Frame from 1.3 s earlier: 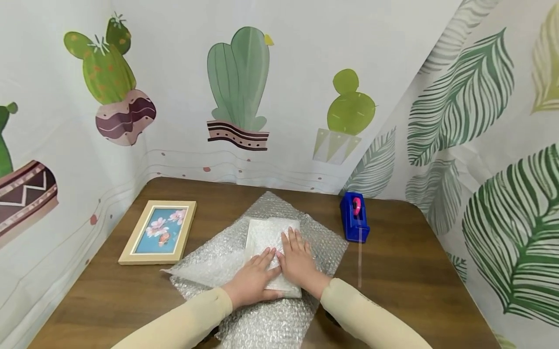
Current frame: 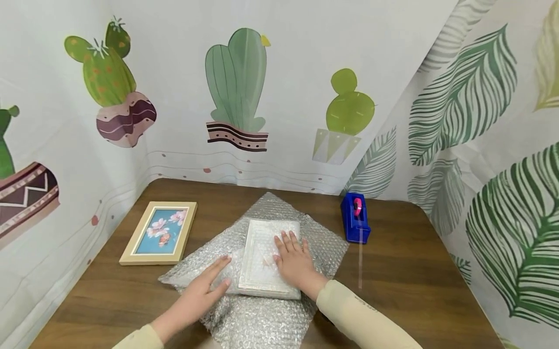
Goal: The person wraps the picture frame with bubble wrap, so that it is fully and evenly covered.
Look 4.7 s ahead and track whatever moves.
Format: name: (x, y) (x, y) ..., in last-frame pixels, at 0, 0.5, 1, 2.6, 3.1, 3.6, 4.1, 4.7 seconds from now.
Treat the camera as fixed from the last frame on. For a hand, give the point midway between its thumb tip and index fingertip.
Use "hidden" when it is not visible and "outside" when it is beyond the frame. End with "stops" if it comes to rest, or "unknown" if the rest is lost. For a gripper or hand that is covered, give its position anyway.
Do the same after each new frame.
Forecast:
left hand: (232, 274) (226, 297) unknown

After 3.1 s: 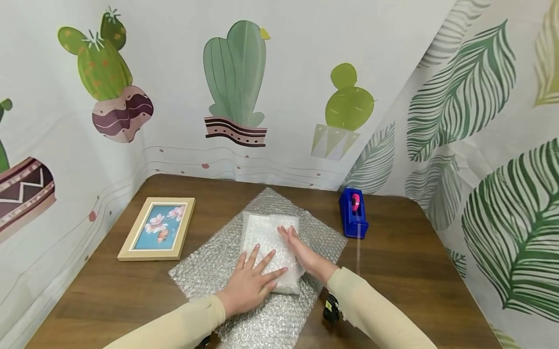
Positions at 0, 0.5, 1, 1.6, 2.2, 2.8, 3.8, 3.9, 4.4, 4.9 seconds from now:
strip of clear tape: (358, 255) (358, 255) (358, 255) (358, 255) (358, 255) (358, 255) (358, 255) (358, 255) (358, 255) (359, 239)
left hand: (282, 276) (283, 279) (272, 275) (273, 218) (270, 220) (266, 221) (269, 265) (271, 267) stops
right hand: (284, 229) (273, 240) (273, 242) (274, 242) (274, 242) (273, 243) (273, 242) (274, 242) (279, 239) (365, 232)

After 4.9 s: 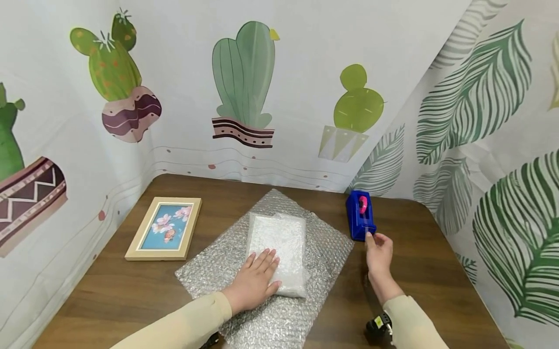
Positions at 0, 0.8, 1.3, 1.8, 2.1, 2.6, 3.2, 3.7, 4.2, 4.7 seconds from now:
strip of clear tape: (367, 242) (364, 240) (362, 242) (318, 230) (282, 241) (265, 251) (266, 254) (266, 255) (276, 250) (279, 248)
right hand: (373, 235) (362, 244) (362, 246) (324, 236) (285, 243) (263, 256) (265, 255) (268, 255) (285, 248) (291, 244)

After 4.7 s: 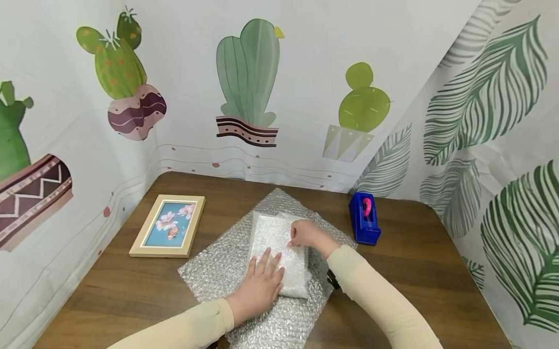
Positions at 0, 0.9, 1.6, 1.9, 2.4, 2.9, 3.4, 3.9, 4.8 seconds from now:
picture frame in bubble wrap: (279, 255) (279, 255) (279, 255) (279, 255) (279, 254) (279, 250) (278, 243) (278, 245) (295, 222)
strip of clear tape: (281, 248) (289, 242) (291, 242) (292, 241) hidden hidden hidden hidden hidden
left hand: (283, 279) (283, 278) (283, 278) (283, 278) (283, 277) (281, 271) (281, 264) (256, 247) (265, 231)
right hand: (293, 244) (299, 239) (305, 236) (304, 236) (306, 240) (304, 258) (302, 252) (304, 254) (322, 233)

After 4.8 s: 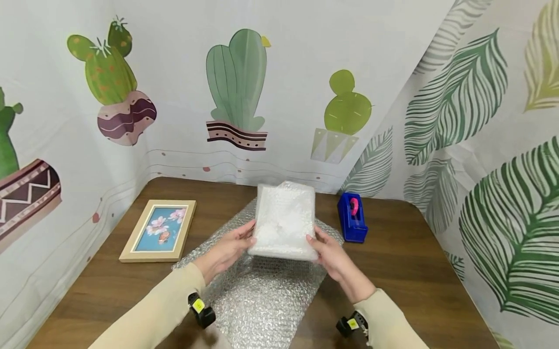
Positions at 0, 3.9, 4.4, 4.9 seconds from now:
picture frame in bubble wrap: (285, 222) (403, 268) stops
square bubble wrap sheet: (261, 274) (261, 274) (260, 261) (261, 262)
left hand: (256, 231) (362, 275) (256, 259) (222, 283)

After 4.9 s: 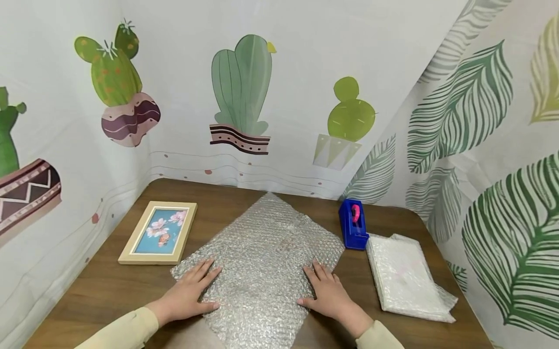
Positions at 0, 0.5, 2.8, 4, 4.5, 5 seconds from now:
wooden frame with flower picture: (160, 232) (160, 232) (161, 232) (173, 216) (213, 220) (248, 238)
right hand: (302, 285) (302, 286) (181, 248) (199, 235) (238, 241) (274, 259)

